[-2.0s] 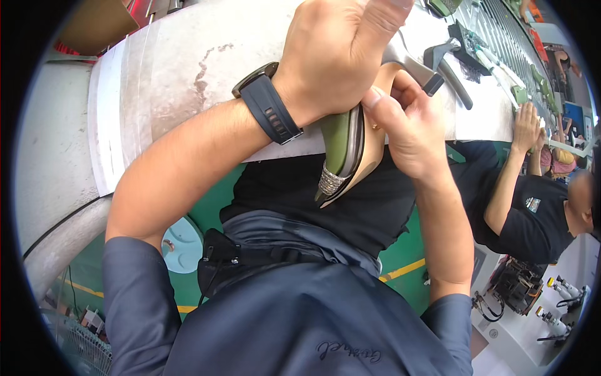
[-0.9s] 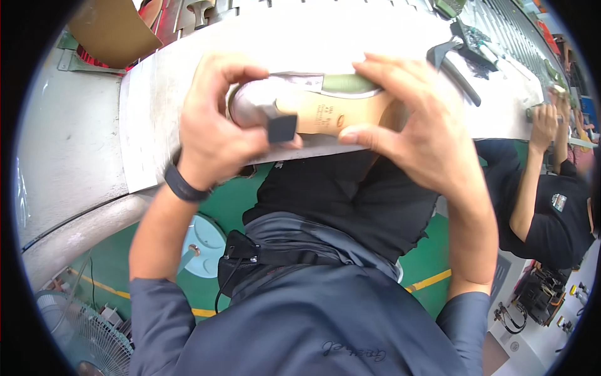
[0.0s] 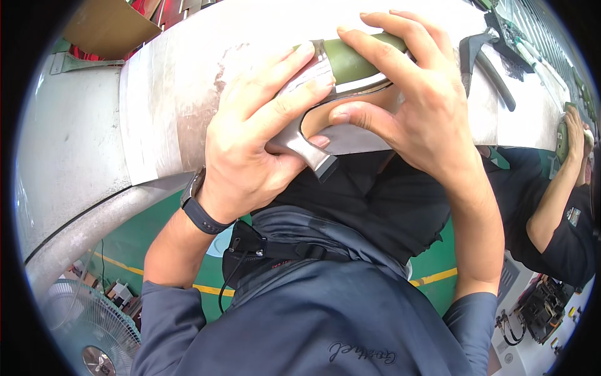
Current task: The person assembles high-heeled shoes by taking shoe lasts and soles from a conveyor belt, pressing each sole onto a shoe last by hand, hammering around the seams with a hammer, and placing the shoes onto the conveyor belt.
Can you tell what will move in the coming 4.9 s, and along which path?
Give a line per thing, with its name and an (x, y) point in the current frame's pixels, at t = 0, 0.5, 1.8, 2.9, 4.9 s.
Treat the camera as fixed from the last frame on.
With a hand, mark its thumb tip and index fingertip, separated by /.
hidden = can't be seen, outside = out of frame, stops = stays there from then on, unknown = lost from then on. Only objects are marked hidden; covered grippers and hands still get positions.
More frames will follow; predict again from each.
green-lasted silver high-heeled shoe with sole: (336, 83) (329, 83) (357, 75) (367, 75) (357, 92)
dark cobbler's hammer: (477, 56) (477, 56) (473, 54) (475, 104) (392, 190)
left hand: (314, 133)/(327, 80) (313, 134)/(326, 82) (381, 98)/(390, 2) (366, 114)/(399, 11) (358, 110)/(392, 7)
right hand: (346, 106)/(358, 32) (341, 109)/(335, 37) (483, 77)/(478, 42) (454, 106)/(443, 75) (351, 165)/(371, 124)

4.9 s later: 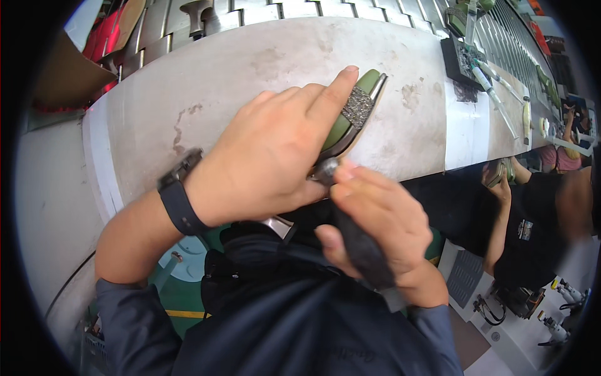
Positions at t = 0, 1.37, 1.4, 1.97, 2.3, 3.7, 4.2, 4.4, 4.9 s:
green-lasted silver high-heeled shoe with sole: (324, 150) (317, 145) (317, 144) (295, 110) (362, 189) (236, 159) (234, 155) stops
dark cobbler's hammer: (359, 240) (449, 161) (448, 159) (430, 125) (504, 372) (353, 230) (353, 283) (341, 302) (346, 275)
left hand: (324, 162)/(362, 66) (340, 155)/(337, 88) (339, 155)/(337, 89) (371, 164)/outside (399, 205)/(481, 107) (284, 219)/(261, 198) (272, 217)/(266, 198) (274, 214)/(265, 193) (270, 213)/(262, 197)
right hand: (323, 219)/(339, 188) (416, 139)/(413, 120) (406, 137)/(406, 119) (421, 96)/(406, 91) outside/(513, 321) (357, 230)/(339, 204) (310, 285)/(315, 250) (304, 298)/(306, 272) (335, 311)/(354, 236)

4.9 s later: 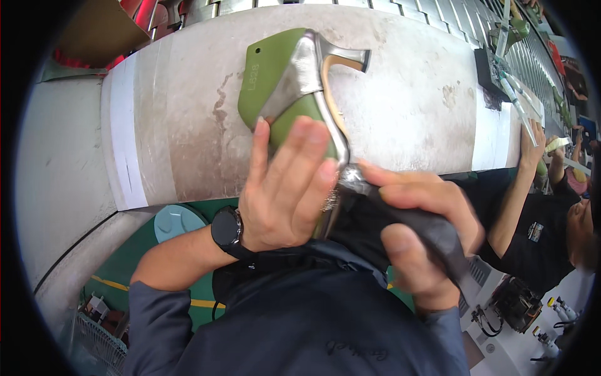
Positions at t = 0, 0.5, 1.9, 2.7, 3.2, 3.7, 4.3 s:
green-lasted silver high-heeled shoe with sole: (299, 115) (301, 128) (309, 136) (309, 127) (320, 134) (311, 132) (305, 124)
dark cobbler's hammer: (418, 224) (423, 215) (411, 77) (408, 73) (482, 195) (437, 162) (435, 91)
left hand: (323, 178)/(330, 155) (323, 192)/(329, 169) (302, 140)/(313, 40) (298, 173)/(305, 37) (320, 176)/(358, 120) (318, 175)/(347, 116) (317, 156)/(319, 92)
right hand: (414, 255)/(419, 193) (391, 224)/(398, 179) (439, 3)/(406, 20) (421, 19)/(393, 37) (548, 217)/(535, 183) (490, 154)/(460, 146) (420, 130)/(423, 91)

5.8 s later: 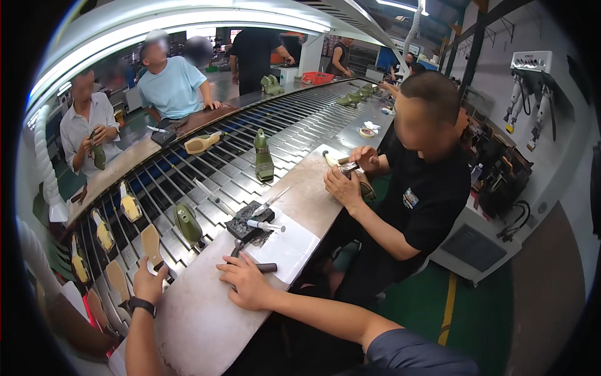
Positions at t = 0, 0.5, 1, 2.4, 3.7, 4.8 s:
tan sole with silver heel: (152, 248) (154, 242) (173, 253) (193, 293) (185, 304) (254, 350)
green shoe last with silver upper: (130, 203) (130, 203) (130, 203) (165, 343) (130, 363) (142, 360)
left hand: (162, 268)/(146, 257) (172, 246)/(170, 249) (171, 262)/(169, 245) (182, 375)/(144, 359) (126, 359)/(107, 350) (118, 335)/(103, 299)
right hand: (232, 290)/(223, 280) (233, 281)/(227, 275) (182, 257)/(183, 255) (201, 316)/(200, 295) (195, 318)/(212, 326) (246, 365)/(241, 366)

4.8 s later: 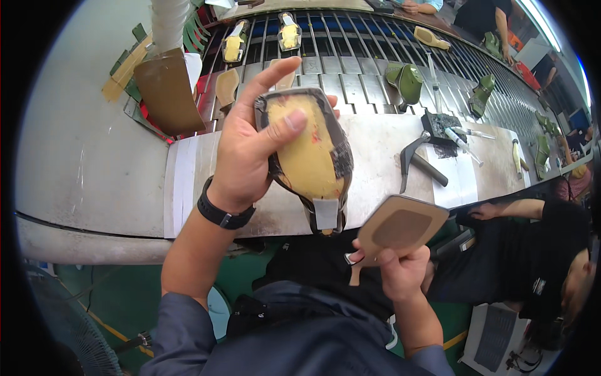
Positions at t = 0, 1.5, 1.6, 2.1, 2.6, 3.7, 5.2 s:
tan sole with silver heel: (394, 235) (332, 214) (335, 208) (362, 180) (378, 167) (288, 235) (242, 189)
green shoe last with silver upper: (310, 155) (227, 109) (197, 113) (295, 158) (316, 168) (155, 102) (265, 153)
left hand: (298, 107)/(300, 65) (327, 162)/(342, 123) (327, 180)/(347, 123) (298, 70)/(367, 92) (333, 74)/(375, 77) (266, 179)/(261, 166) (245, 122)/(232, 117)
right hand: (379, 243)/(368, 238) (341, 233)/(317, 235) (346, 229)/(321, 232) (377, 185)/(346, 193) (396, 165)/(366, 167) (297, 251)/(297, 264) (280, 214)/(306, 217)

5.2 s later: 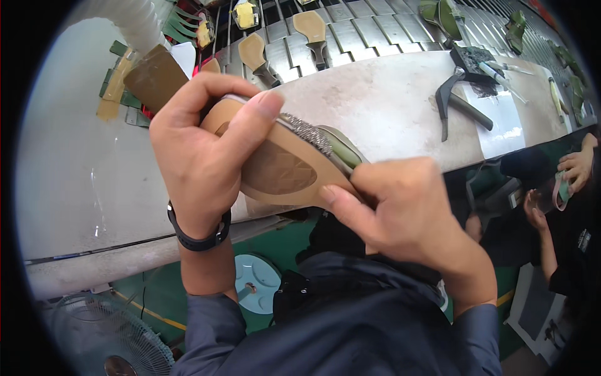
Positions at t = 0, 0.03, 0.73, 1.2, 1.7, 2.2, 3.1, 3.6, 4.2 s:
tan sole with silver heel: (286, 174) (286, 171) (388, 159) (383, 148) (406, 149) (386, 147) (360, 152) (365, 162) (387, 157)
green shoe last with silver upper: (315, 143) (319, 140) (372, 162) (357, 149) (367, 146) (352, 147) (343, 144) (345, 158) (365, 155)
left hand: (269, 94)/(251, 91) (275, 91)/(255, 85) (279, 78)/(328, 81) (330, 43)/(370, 72) (335, 43)/(375, 81) (322, 51)/(372, 79) (291, 70)/(369, 94) (340, 75)/(359, 87) (353, 46)/(380, 69)
right hand: (336, 191)/(365, 190) (341, 189)/(372, 184) (444, 203)/(433, 177) (388, 163)/(392, 147) (398, 192)/(398, 174) (383, 166)/(389, 136) (378, 137)/(363, 105) (367, 114)/(357, 102) (377, 92)/(404, 104)

